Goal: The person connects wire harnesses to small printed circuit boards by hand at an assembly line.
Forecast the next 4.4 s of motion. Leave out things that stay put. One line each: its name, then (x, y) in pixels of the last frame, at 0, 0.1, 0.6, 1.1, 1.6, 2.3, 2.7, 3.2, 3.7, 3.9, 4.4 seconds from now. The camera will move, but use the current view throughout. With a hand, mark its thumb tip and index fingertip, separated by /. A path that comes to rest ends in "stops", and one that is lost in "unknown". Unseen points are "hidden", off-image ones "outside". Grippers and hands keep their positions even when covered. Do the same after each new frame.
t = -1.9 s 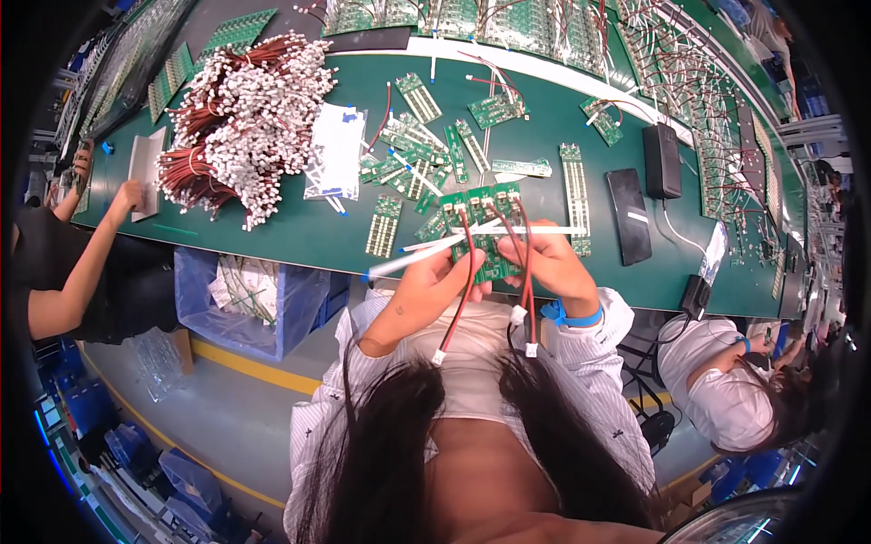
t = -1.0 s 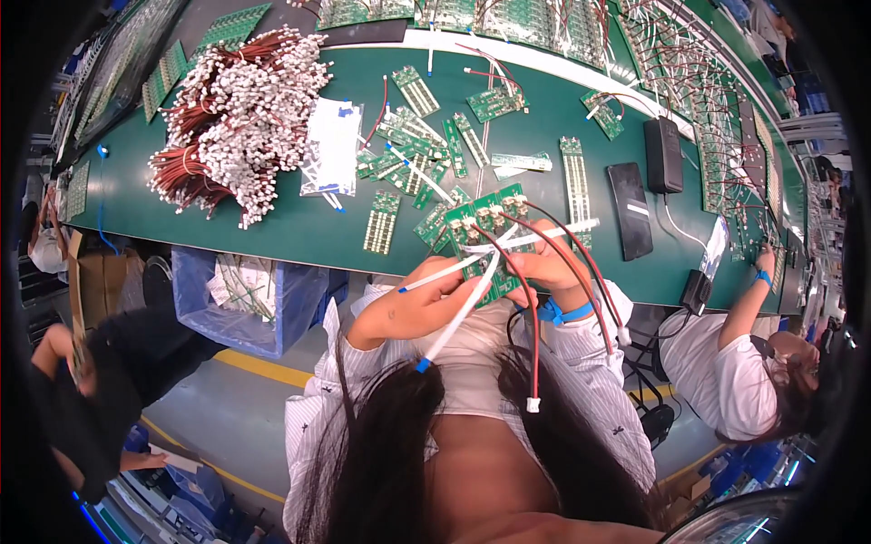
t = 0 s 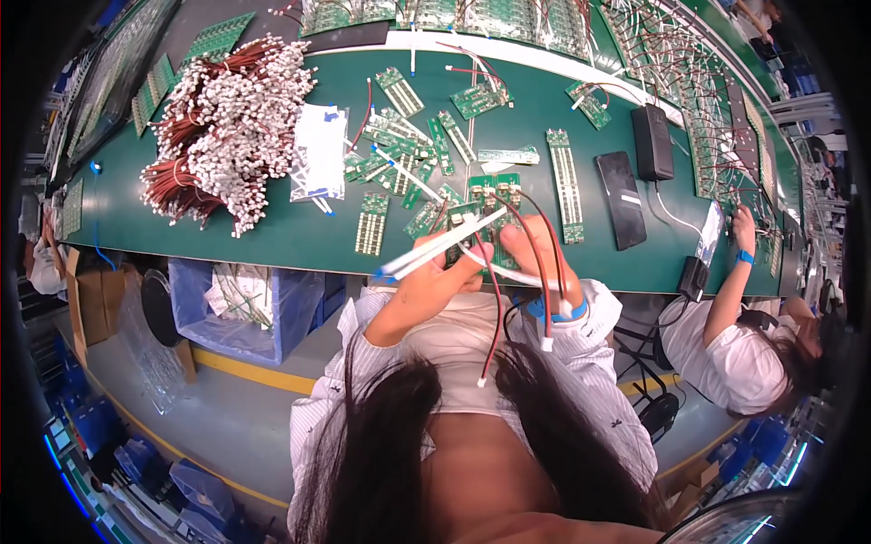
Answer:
narrow green circuit board with red wire and white ribbon: (464, 231) (465, 234) (447, 200) (523, 84) (523, 80) (550, 99) (565, 108) (561, 99) stops
narrow green circuit board with red wire and white ribbon: (506, 211) (507, 215) (558, 167) (572, 102) (667, 155) (639, 113) stops
narrow green circuit board with red wire and white ribbon: (585, 107) (585, 107) (585, 107) (593, 147) (597, 177) (602, 227) (604, 219) (575, 181) (481, 225) (482, 239) (481, 251)
narrow green circuit board with red wire and white ribbon: (595, 101) (595, 101) (595, 101) (600, 138) (602, 166) (611, 220) (613, 213) (573, 193) (478, 220) (474, 232) (466, 238)
left hand: (488, 252)/(490, 241) (487, 253)/(490, 245) (451, 215)/(452, 229) (531, 82)/(526, 96) (528, 76)/(536, 94) (550, 86)/(529, 94) (560, 107)/(568, 81) (534, 220)/(529, 220) (442, 245)/(443, 224) (438, 249)/(435, 237) (444, 275)/(441, 259)
right hand: (501, 229)/(487, 256) (508, 233)/(481, 260) (544, 180)/(526, 197) (574, 115)/(568, 101) (676, 176)/(670, 169) (667, 201)/(674, 190) (601, 238)/(621, 218) (548, 235)/(578, 190) (488, 263)/(501, 265) (475, 271)/(491, 272) (482, 273)/(481, 283)

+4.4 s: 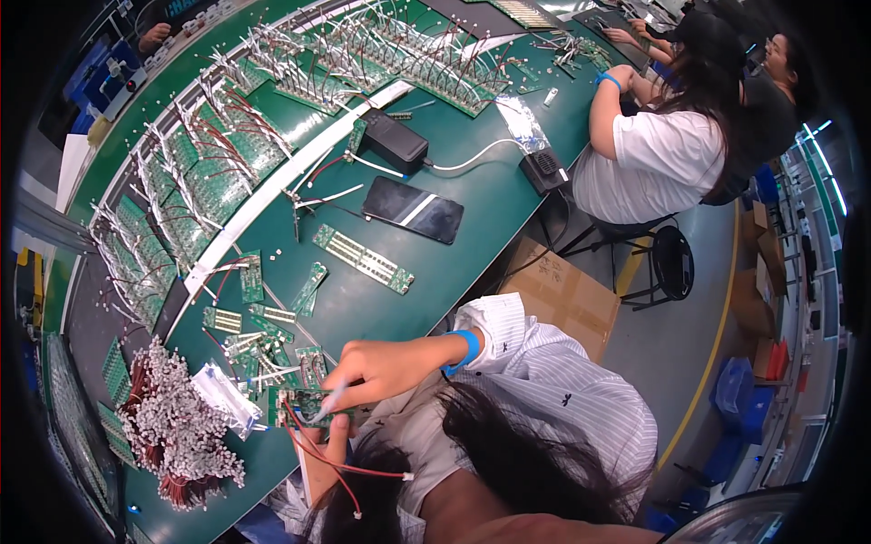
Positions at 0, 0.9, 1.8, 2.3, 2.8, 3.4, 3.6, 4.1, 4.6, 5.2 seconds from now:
narrow green circuit board with red wire and white ribbon: (299, 412) (310, 385) (291, 275) stops
narrow green circuit board with red wire and white ribbon: (305, 398) (333, 328) (362, 187) stops
narrow green circuit board with red wire and white ribbon: (246, 276) (246, 276) (246, 276) (245, 280) (292, 297) (297, 345) (303, 348) (279, 327) (274, 256) (274, 256)
narrow green circuit board with red wire and white ribbon: (257, 277) (257, 277) (257, 277) (253, 279) (291, 288) (288, 340) (290, 349) (327, 272) (360, 178) (360, 178)
narrow green circuit board with red wire and white ribbon: (306, 364) (306, 364) (306, 364) (306, 364) (306, 364) (306, 364) (306, 364) (306, 364) (306, 364) (320, 383)
narrow green circuit board with red wire and white ribbon: (317, 363) (317, 363) (317, 363) (317, 363) (317, 363) (317, 363) (317, 363) (317, 363) (317, 363) (327, 380)
left hand: (338, 416)/(333, 405) (351, 380)/(370, 394) (328, 298)/(311, 285) (263, 284)/(245, 288) (312, 306)/(277, 294) (330, 371)/(322, 358) (335, 382)/(331, 375) (289, 340)/(299, 340) (255, 317)/(270, 309) (325, 399)/(305, 394)
right hand: (330, 410)/(353, 405) (355, 316)/(377, 354) (368, 234)/(375, 234) (350, 319)/(335, 311) (312, 299)/(316, 306) (326, 345)/(343, 365) (330, 342)/(340, 369) (347, 260)/(371, 280) (354, 255)/(361, 245) (340, 358)/(307, 353)

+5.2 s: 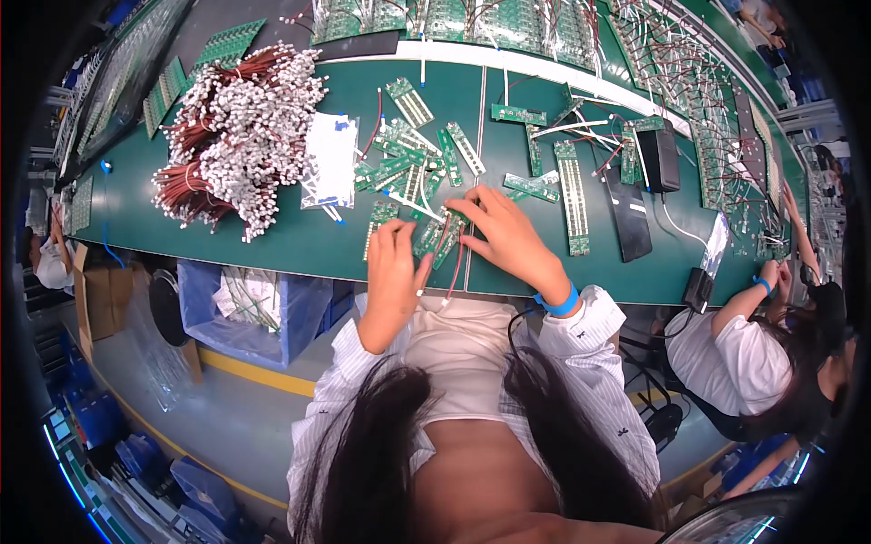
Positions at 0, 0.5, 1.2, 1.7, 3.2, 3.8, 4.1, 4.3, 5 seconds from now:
narrow green circuit board with red wire and white ribbon: (434, 235) (456, 239) (473, 223) (454, 249) (466, 217) stops
narrow green circuit board with red wire and white ribbon: (446, 241) (469, 235) (496, 223) (475, 241) (504, 207) stops
long green circuit strip with cream rows: (572, 197) (572, 197) (572, 197) (572, 197) (570, 197) (584, 197) (456, 242) (348, 227) (315, 189)
left hand: (421, 251)/(413, 229) (457, 247)/(445, 248) (473, 261)/(472, 255) (474, 282)/(466, 292) (449, 229)/(424, 248) (441, 250)/(448, 246) (500, 267)/(497, 214) (383, 231)/(386, 197) (375, 222)/(353, 206)
right hand: (472, 237)/(459, 205) (479, 236)/(485, 200) (488, 246)/(476, 245) (482, 257)/(474, 279) (581, 233)/(582, 221) (591, 237)/(579, 217) (497, 289)/(505, 237) (487, 286)/(491, 236) (508, 231)/(525, 221)

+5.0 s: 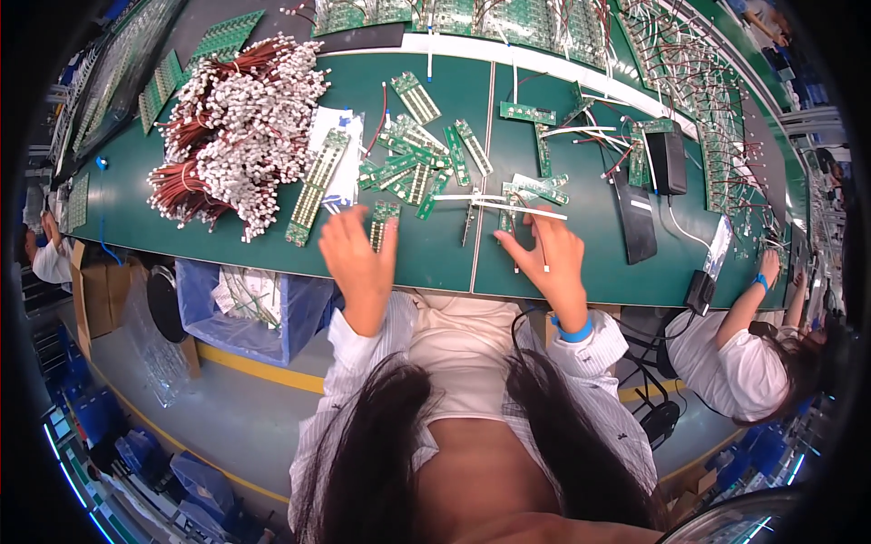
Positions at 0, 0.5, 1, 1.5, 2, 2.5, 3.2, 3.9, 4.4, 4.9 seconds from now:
narrow green circuit board with red wire and white ribbon: (468, 218) (468, 218) (433, 237) (441, 236) (456, 241) (454, 228) (514, 229) (549, 228) (540, 92) hidden
narrow green circuit board with red wire and white ribbon: (509, 208) (525, 185) stops
short green circuit panel with cream rows: (382, 226) (399, 232) (402, 242) (398, 232) (433, 234) (426, 209) (343, 100) (350, 105) stops
small green circuit strip with white socket: hidden hidden hidden hidden hidden hidden hidden (367, 137) (454, 40) (443, 38)
left hand: (380, 221)/(357, 204) (409, 241)/(382, 213) (410, 239)/(386, 209) (424, 231)/(386, 193) (465, 244)/(427, 197) (451, 219)/(418, 178) (342, 106)/(329, 82) (365, 136)/(352, 128) (439, 11)/(428, 11) (498, 9)/(519, 24)
right hand: (515, 231)/(532, 221) (516, 225)/(538, 223) (464, 249)/(455, 230) (468, 250)/(453, 216) (472, 252)/(463, 231) (490, 237)/(464, 223) (545, 220)/(521, 197) (644, 250)/(611, 252) (517, 106)/(550, 71) (509, 77)/(529, 61)

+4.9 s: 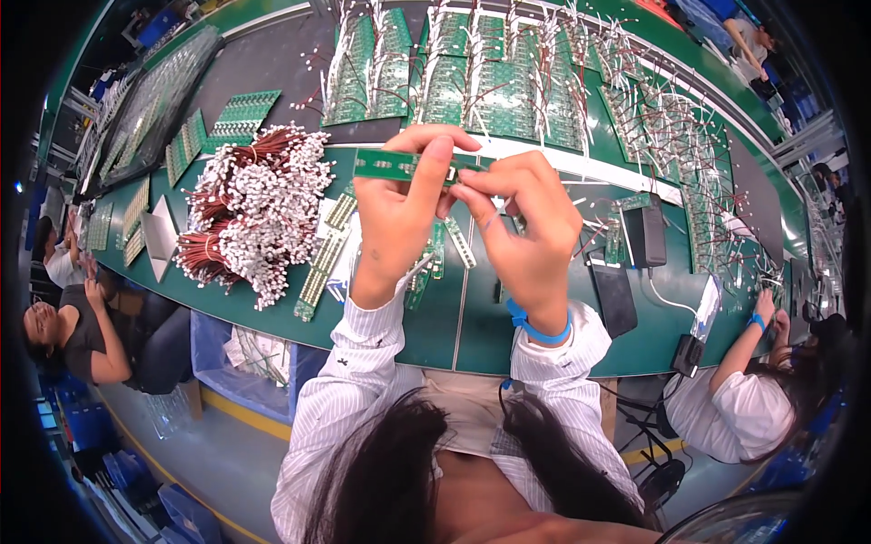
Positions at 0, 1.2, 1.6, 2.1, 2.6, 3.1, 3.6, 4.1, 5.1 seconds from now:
narrow green circuit board with red wire and white ribbon: hidden hidden (533, 183) (542, 201) (524, 201) (518, 195) (513, 210) (505, 232) hidden
small green circuit strip with white socket: (406, 167) (500, 193) (488, 171) (484, 157) (476, 158) (459, 189) (455, 186) (481, 154) (553, 173)
left hand: (446, 140)/(467, 148) (501, 208)/(523, 186) (489, 197)/(518, 196) (481, 177)/(508, 189) (473, 160)/(504, 160) (491, 189)/(483, 161) (459, 162)/(479, 163) (465, 158)/(463, 129) (510, 185)/(495, 153)
right hand: (464, 194)/(477, 182) (542, 170)/(539, 166) (589, 162)/(560, 139) (593, 163)/(564, 144) (543, 182)/(533, 191) (550, 175)/(546, 183) (518, 196)/(520, 199) (517, 206)/(528, 191) (545, 202)/(555, 192)

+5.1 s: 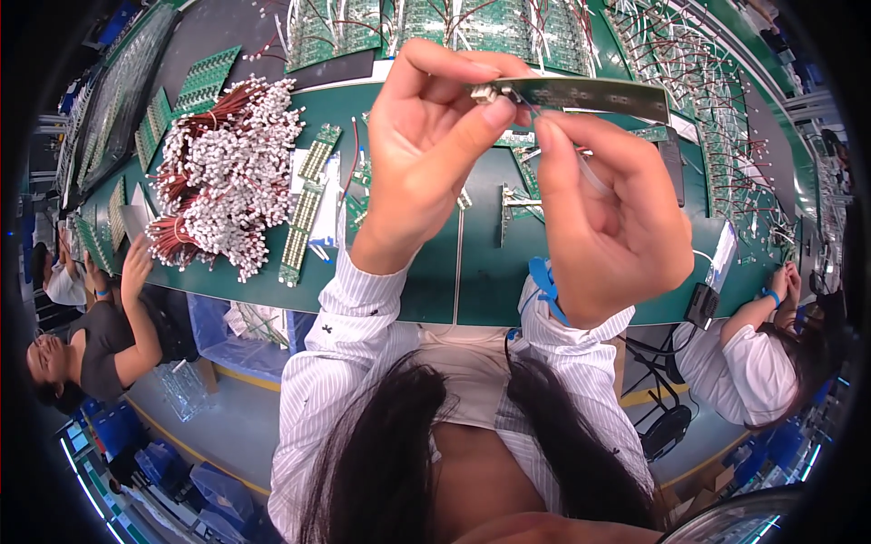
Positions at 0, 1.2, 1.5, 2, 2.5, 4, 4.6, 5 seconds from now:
small green circuit strip with white socket: (565, 95) (558, 88) (555, 94) (543, 84) (545, 76) (555, 83) (551, 75) (542, 66)
left hand: (505, 112)/(482, 70) (500, 106)/(493, 78) (495, 104)/(508, 89) (482, 100)/(493, 86) (473, 105)/(443, 62) (486, 103)/(453, 72) (491, 96)/(485, 74) (491, 93)/(480, 71)
right hand: (555, 134)/(569, 121) (538, 117)/(557, 104) (543, 122)/(561, 108) (522, 108)/(542, 95) (495, 114)/(515, 91) (527, 113)/(538, 96) (535, 106)/(544, 85) (524, 102)/(534, 78)

